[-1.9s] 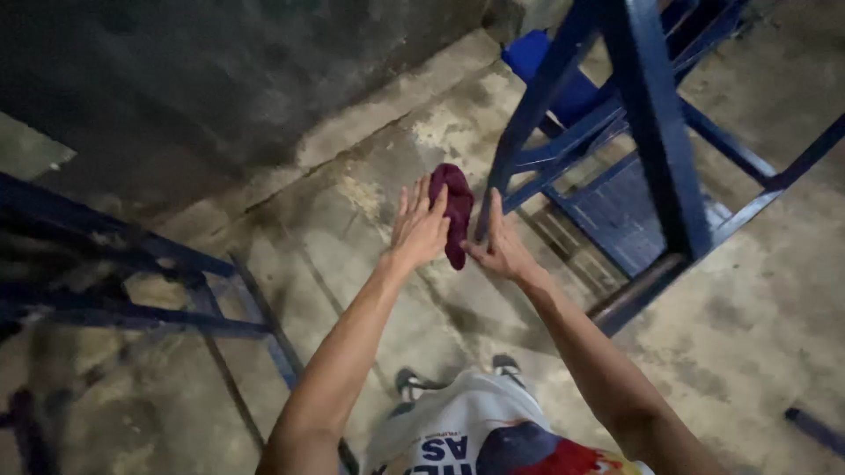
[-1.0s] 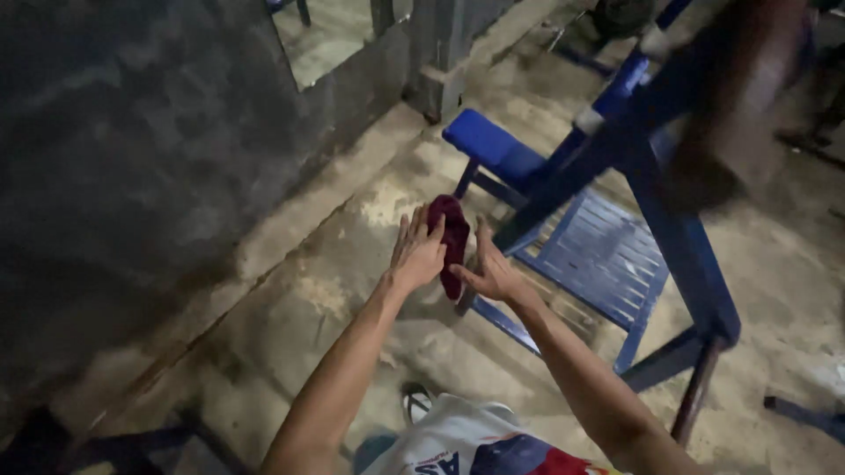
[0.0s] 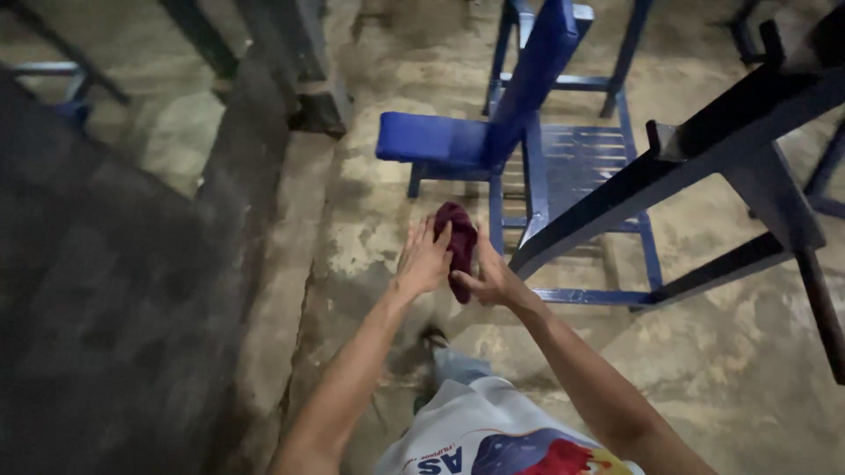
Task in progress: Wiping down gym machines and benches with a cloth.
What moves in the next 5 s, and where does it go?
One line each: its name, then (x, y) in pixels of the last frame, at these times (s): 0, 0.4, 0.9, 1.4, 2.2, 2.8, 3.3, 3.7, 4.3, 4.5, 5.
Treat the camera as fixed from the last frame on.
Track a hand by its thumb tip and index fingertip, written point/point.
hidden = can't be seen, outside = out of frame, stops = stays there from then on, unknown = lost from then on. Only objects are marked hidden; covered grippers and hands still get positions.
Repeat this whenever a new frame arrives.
maroon cloth: (458, 245) (444, 151) (391, 94) (427, 64) (526, 16) (545, 24) outside outside outside outside outside
left hand: (451, 253)/(447, 220) (438, 162)/(440, 131) (388, 107)/(393, 80) (419, 73)/(437, 51) (503, 19)/outside (532, 21)/(557, 14) (524, 5)/outside (557, 4)/outside outside outside outside
right hand: (455, 274)/(481, 222) (437, 179)/(469, 129) (377, 118)/(409, 76) (403, 83)/(448, 57) (498, 38)/(535, 26) (508, 43)/(545, 38) (518, 7)/outside (533, 15)/(578, 4) (531, 6)/outside outside (517, 3)/outside

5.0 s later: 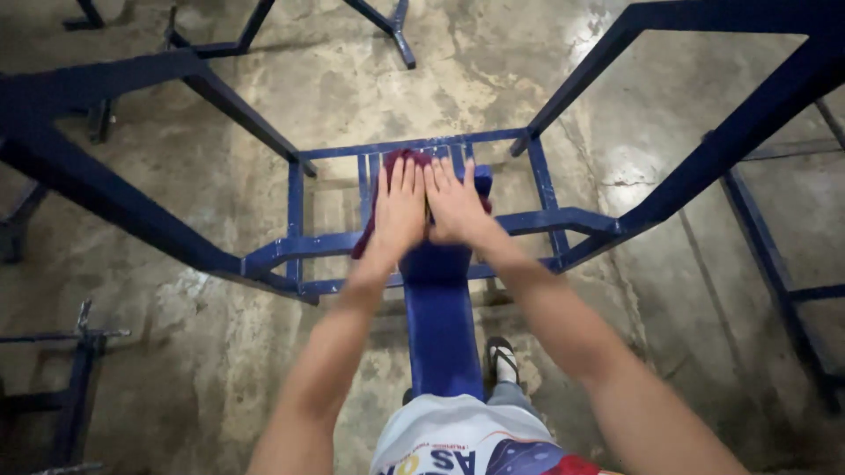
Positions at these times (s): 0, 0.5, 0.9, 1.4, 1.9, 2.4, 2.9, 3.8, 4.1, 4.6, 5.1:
maroon cloth: (412, 187) (426, 176) (428, 183) (434, 202) (443, 200) (438, 195) (488, 201) (713, 170) (680, 194) (675, 173) (677, 185)
left hand: (424, 203)/(420, 165) (439, 199)/(427, 158) (450, 206)/(439, 167) (457, 224)/(453, 184) (467, 227)/(466, 185) (463, 207)/(468, 173) (515, 230)/(522, 194) (714, 148)/(710, 117) (671, 185)/(663, 182) (699, 173)/(686, 162) (731, 164)/(703, 146)
right hand: (432, 232)/(430, 168) (439, 211)/(439, 159) (450, 224)/(452, 170) (457, 248)/(462, 186) (462, 246)/(478, 185) (467, 242)/(483, 171) (505, 247)/(531, 191) (695, 207)/(742, 169) (695, 214)/(737, 175) (693, 195)/(709, 184) (683, 205)/(685, 186)

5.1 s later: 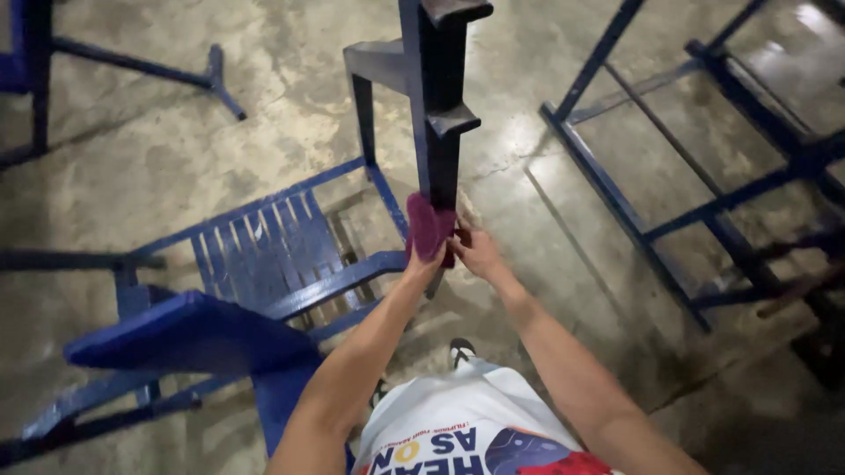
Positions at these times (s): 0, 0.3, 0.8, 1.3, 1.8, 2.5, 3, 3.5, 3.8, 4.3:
maroon cloth: (428, 227) (428, 237) (437, 263) (432, 260) (415, 262) (335, 294) (322, 302) (382, 270) (343, 290) (302, 305)
left hand: (449, 205)/(427, 189) (452, 229)/(435, 219) (438, 256)/(438, 251) (435, 272)/(427, 242) (424, 279)/(417, 260) (349, 310)/(343, 288) (338, 320)/(310, 288) (404, 289)/(396, 266) (354, 299)/(343, 278) (325, 311)/(310, 294)
right hand: (449, 239)/(451, 216) (451, 236)/(442, 222) (453, 274)/(448, 262) (443, 278)/(442, 272) (430, 276)/(425, 280) (367, 289)/(372, 279) (359, 297)/(359, 277) (403, 282)/(403, 260) (367, 306)/(362, 274) (334, 316)/(321, 292)

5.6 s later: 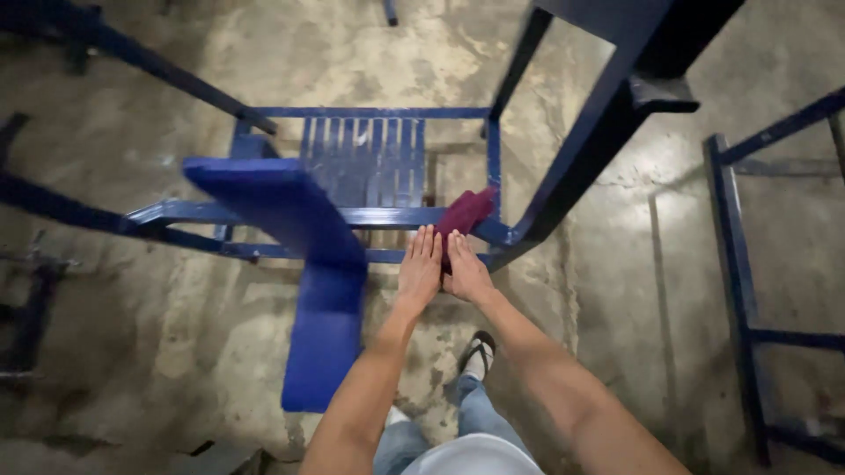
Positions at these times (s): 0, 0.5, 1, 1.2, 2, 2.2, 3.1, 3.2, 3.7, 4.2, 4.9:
maroon cloth: (461, 222) (309, 332) (231, 345) (212, 339) (73, 317) (57, 295) outside outside outside outside outside
left hand: (436, 258)/(437, 230) (287, 335)/(277, 305) (217, 357)/(202, 329) (196, 340)/(180, 312) (61, 316)/(43, 284) (60, 298)/(27, 278) outside outside outside outside outside
right hand: (445, 276)/(454, 233) (312, 351)/(326, 310) (231, 364)/(250, 315) (210, 344)/(219, 312) (84, 317)/(62, 301) (55, 296)/(46, 287) outside outside outside (6, 167)/(23, 158) outside/(4, 166)

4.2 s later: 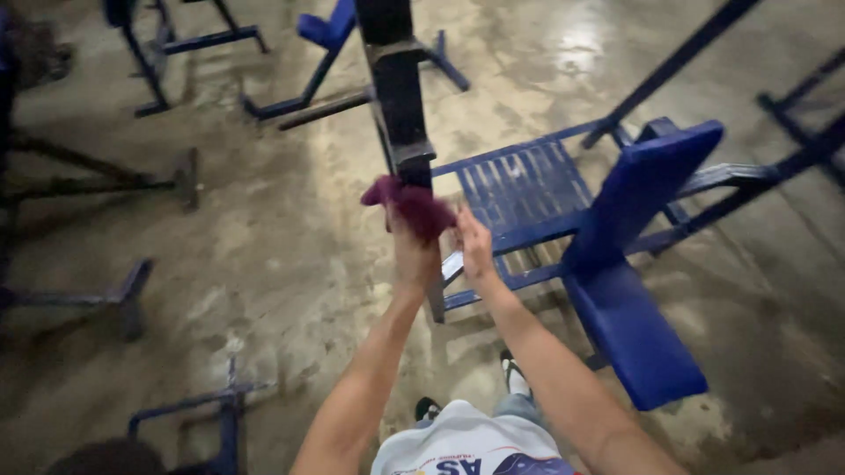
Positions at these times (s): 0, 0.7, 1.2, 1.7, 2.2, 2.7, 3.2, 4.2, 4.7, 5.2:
maroon cloth: (413, 208) (420, 233) (455, 210) (437, 178) (434, 203) (442, 195) (452, 197) (436, 198) (443, 192) (441, 183)
left hand: (435, 224)/(415, 193) (438, 255)/(435, 241) (452, 210)/(457, 198) (451, 206)/(440, 180) (459, 215)/(439, 203) (419, 204)/(407, 198) (453, 206)/(439, 197) (419, 225)/(398, 215) (416, 220)/(406, 217) (415, 207)/(395, 185)
right hand: (464, 221)/(454, 215) (462, 231)/(445, 226) (477, 199)/(455, 196) (454, 178)/(445, 160) (445, 193)/(441, 200) (489, 166)/(484, 156) (457, 217)/(464, 190) (453, 192)/(455, 180) (449, 196)/(457, 175) (452, 205)/(451, 184)

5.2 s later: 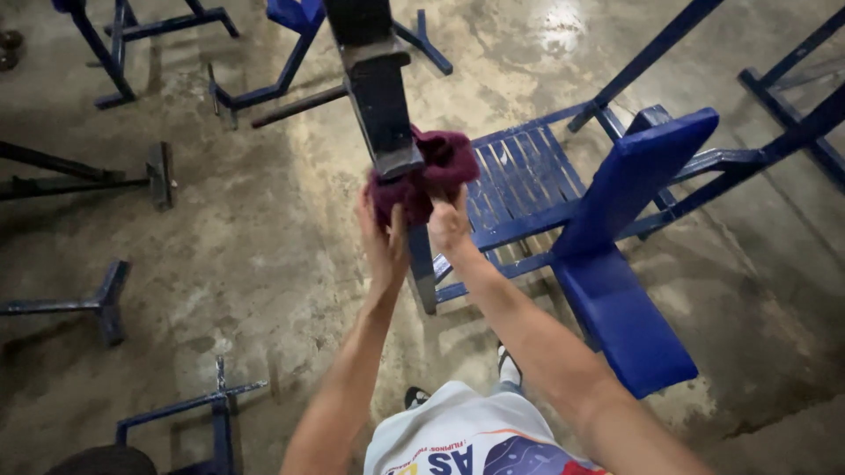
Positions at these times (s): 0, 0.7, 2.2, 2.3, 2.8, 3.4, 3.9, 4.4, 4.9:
maroon cloth: (424, 178) (424, 179) (424, 209) (420, 191) (426, 213) (426, 220) (419, 188) (415, 153) (408, 180)
left hand: (397, 207)/(376, 184) (397, 198)/(376, 169) (403, 222)/(381, 195) (397, 204)/(375, 174) (406, 225)/(388, 200) (405, 230)/(396, 206) (395, 199)/(374, 170) (385, 177)/(359, 143) (385, 187)/(359, 156)
right hand: (437, 199)/(435, 178) (436, 203)/(435, 179) (437, 223)/(423, 228) (438, 197)/(429, 189) (439, 220)/(426, 214) (440, 229)/(428, 222) (440, 206)/(433, 192) (432, 179)/(428, 161) (430, 203)/(424, 190)

